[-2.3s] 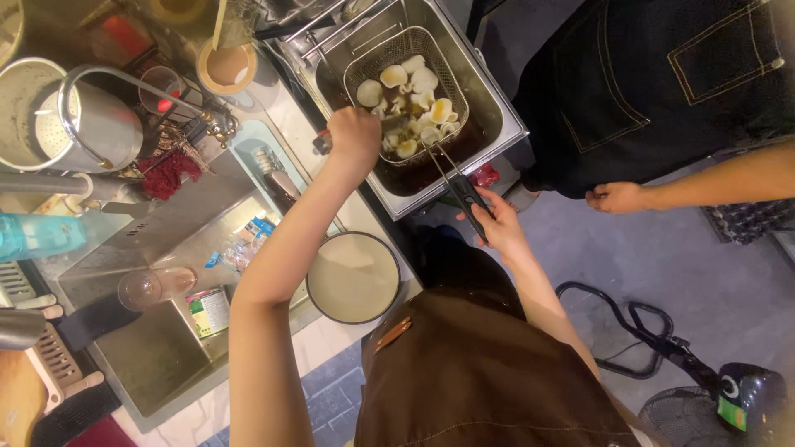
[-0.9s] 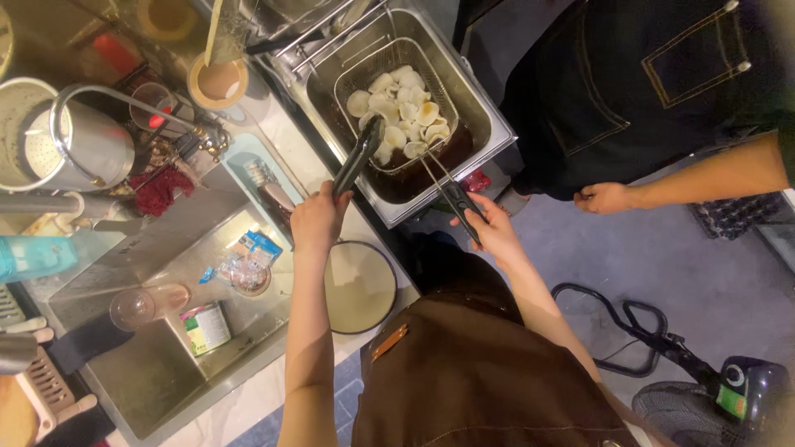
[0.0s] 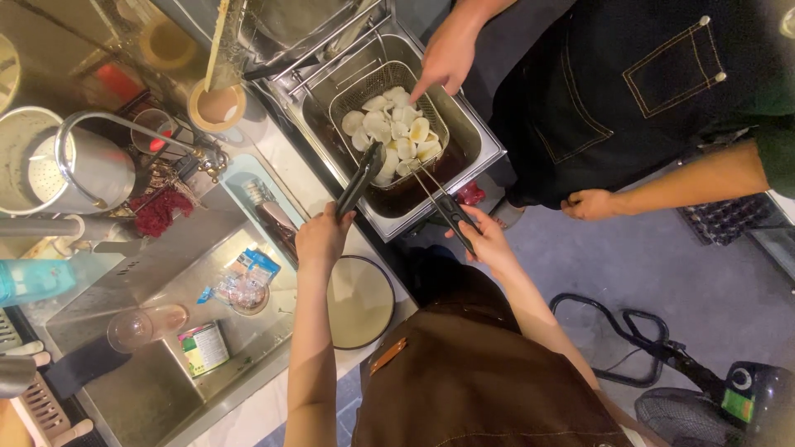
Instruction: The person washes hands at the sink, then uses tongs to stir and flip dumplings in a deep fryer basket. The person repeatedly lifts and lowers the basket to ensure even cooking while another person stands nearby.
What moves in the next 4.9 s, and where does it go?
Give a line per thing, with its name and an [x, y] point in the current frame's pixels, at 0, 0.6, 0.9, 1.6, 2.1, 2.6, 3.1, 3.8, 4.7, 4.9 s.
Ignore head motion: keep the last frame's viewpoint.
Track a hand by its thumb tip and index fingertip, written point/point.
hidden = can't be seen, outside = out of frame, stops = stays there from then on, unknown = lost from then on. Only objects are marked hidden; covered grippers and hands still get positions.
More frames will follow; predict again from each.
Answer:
metal tongs with black and red grips: [358, 183] [345, 153] [357, 147] [352, 130] [349, 120] [350, 132] [347, 139] [369, 133] [344, 118] [367, 134]
left hand: [353, 212]/[333, 214] [355, 169]/[328, 157] [343, 168]/[340, 164] [334, 140]/[335, 136] [334, 125]/[324, 126] [342, 138]/[338, 139] [356, 156]/[337, 134] [369, 151]/[339, 146] [360, 119]/[329, 123] [355, 145]/[349, 143]

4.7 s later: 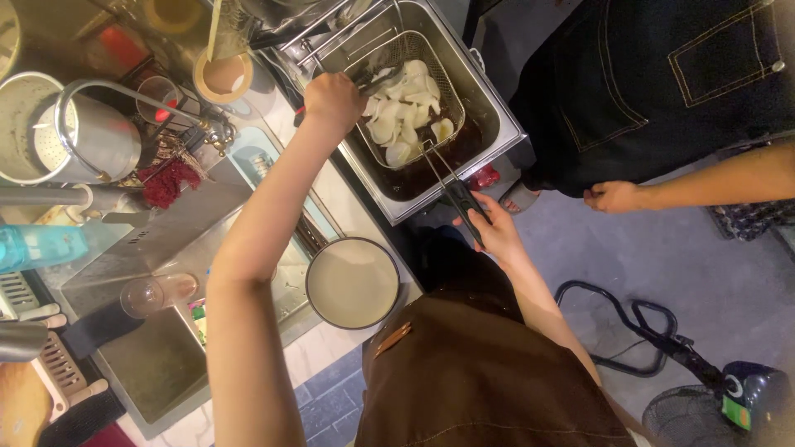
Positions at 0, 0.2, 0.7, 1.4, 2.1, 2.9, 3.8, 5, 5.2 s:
metal tongs with black and red grips: [356, 89] [379, 107] [372, 104] [362, 113] [377, 118] [397, 120] [370, 119] [574, 171] [537, 197]
wire fryer basket with black handle: [405, 101] [403, 101] [403, 102] [406, 103] [405, 102] [408, 103] [408, 102] [436, 124] [436, 124]
batch of round white food pieces: [405, 112] [406, 112] [409, 110] [409, 107] [410, 110] [415, 110] [407, 115] [653, 89] [653, 89]
left hand: [374, 91]/[340, 94] [367, 118]/[360, 116] [358, 121]/[351, 111] [355, 131]/[338, 105] [373, 139]/[347, 104] [396, 141]/[370, 95] [366, 149]/[343, 132] [614, 210]/[600, 213] [583, 233]/[546, 236]
right hand: [470, 211]/[466, 194] [470, 211]/[466, 193] [470, 211]/[466, 193] [473, 212]/[469, 194] [472, 213]/[469, 195] [473, 215]/[469, 197] [477, 212]/[474, 194] [646, 205]/[642, 202] [615, 184]/[609, 179]

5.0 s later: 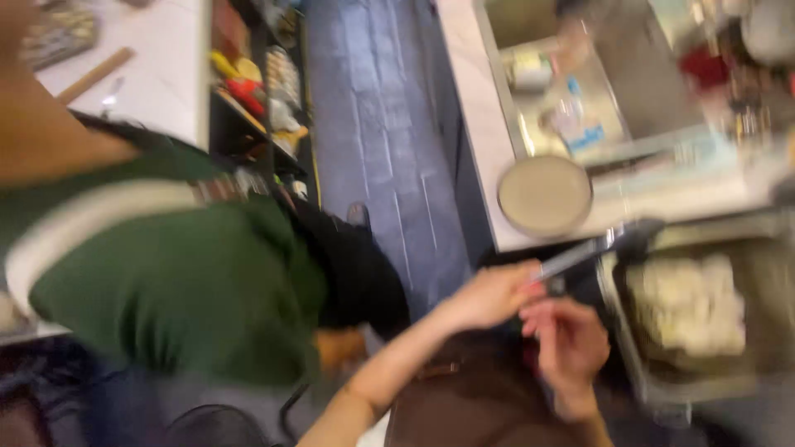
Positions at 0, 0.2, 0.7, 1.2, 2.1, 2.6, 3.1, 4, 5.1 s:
metal tongs with black and red grips: [581, 253] [558, 206] [566, 142] [575, 137] [595, 130] [584, 123] [603, 108] [602, 121] [600, 109]
wire fryer basket with black handle: [696, 308] [696, 308] [696, 308] [696, 308] [671, 139] [663, 138] [663, 135] [669, 131] [672, 134]
batch of round white food pieces: [689, 305] [689, 305] [629, 147] [623, 145] [636, 165] [632, 158] [624, 157] [627, 152] [630, 153]
left hand: [536, 291]/[532, 284] [517, 251]/[514, 219] [551, 158]/[563, 124] [558, 139]/[565, 127] [573, 128]/[585, 102] [554, 124]/[580, 98] [577, 120]/[589, 82] [574, 138]/[599, 98] [577, 123]/[586, 91]
right hand: [544, 313]/[549, 307] [567, 287]/[573, 280] [528, 274]/[531, 269] [521, 254]/[522, 253] [518, 223]/[503, 226] [513, 227]/[500, 234] [513, 230]/[506, 239] [509, 224]/[499, 228] [511, 224]/[499, 229]

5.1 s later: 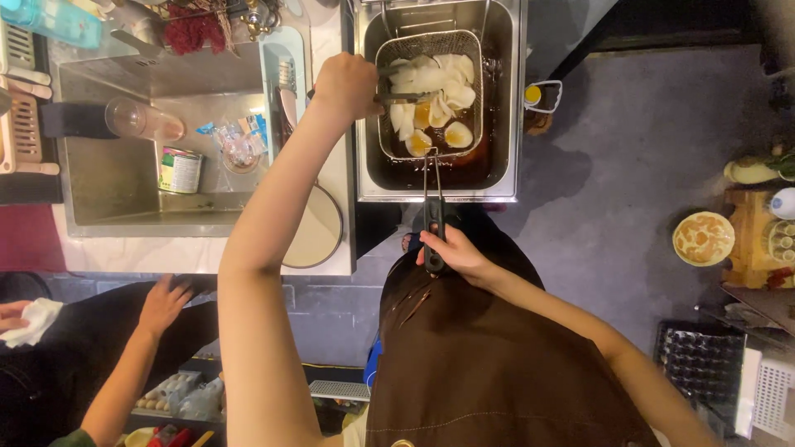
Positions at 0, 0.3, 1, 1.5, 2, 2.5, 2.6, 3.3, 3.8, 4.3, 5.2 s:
metal tongs with black and red grips: [379, 89] [380, 118] [378, 96] [374, 91] [382, 116] [395, 82] [395, 85] [390, 85] [388, 86] [386, 82] [382, 92]
left hand: [378, 115]/[355, 90] [376, 146]/[354, 118] [380, 127]/[351, 95] [377, 109]/[351, 86] [374, 139]/[363, 109] [396, 108]/[366, 68] [397, 112]/[368, 80] [387, 107]/[368, 74] [374, 117]/[361, 76] [367, 73]/[368, 62] [378, 115]/[354, 91]

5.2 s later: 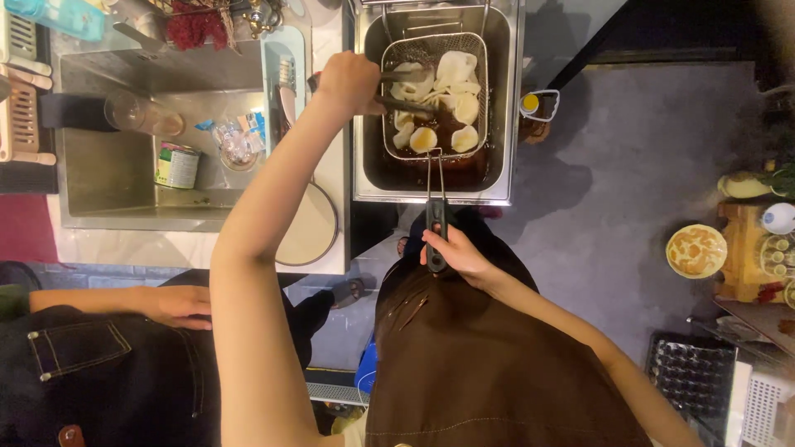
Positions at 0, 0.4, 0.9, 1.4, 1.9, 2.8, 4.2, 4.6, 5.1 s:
metal tongs with black and red grips: [385, 91] [416, 106] [380, 107] [383, 89] [405, 98] [399, 117] [399, 125] [404, 129] [394, 120]
left hand: [380, 114]/[357, 89] [417, 138]/[396, 89] [380, 135]/[366, 90] [376, 110]/[357, 83] [402, 128]/[382, 95] [391, 144]/[374, 111] [384, 130]/[381, 133] [390, 126]/[390, 128] [378, 126]/[378, 127]

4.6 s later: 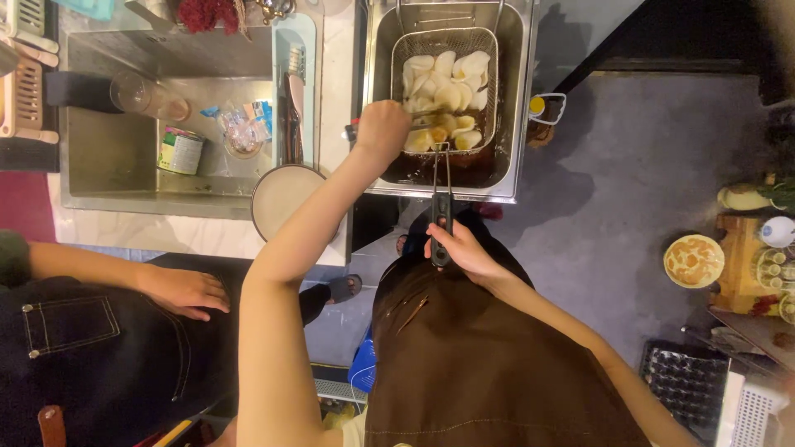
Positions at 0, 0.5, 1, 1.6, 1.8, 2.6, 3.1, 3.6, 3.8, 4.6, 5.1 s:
metal tongs with black and red grips: [409, 127] [399, 117] [395, 105] [387, 87] [397, 114] [383, 126] [382, 100] [390, 86] [392, 90] [432, 89] [410, 90]
left hand: [395, 123]/[395, 125] [382, 122]/[382, 124] [382, 117]/[380, 115] [374, 82]/[375, 82] [381, 111]/[383, 116] [374, 121]/[378, 124] [374, 104]/[378, 108] [377, 91]/[379, 90] [378, 100]/[382, 99] [416, 96]/[417, 91] [411, 105]/[397, 93]

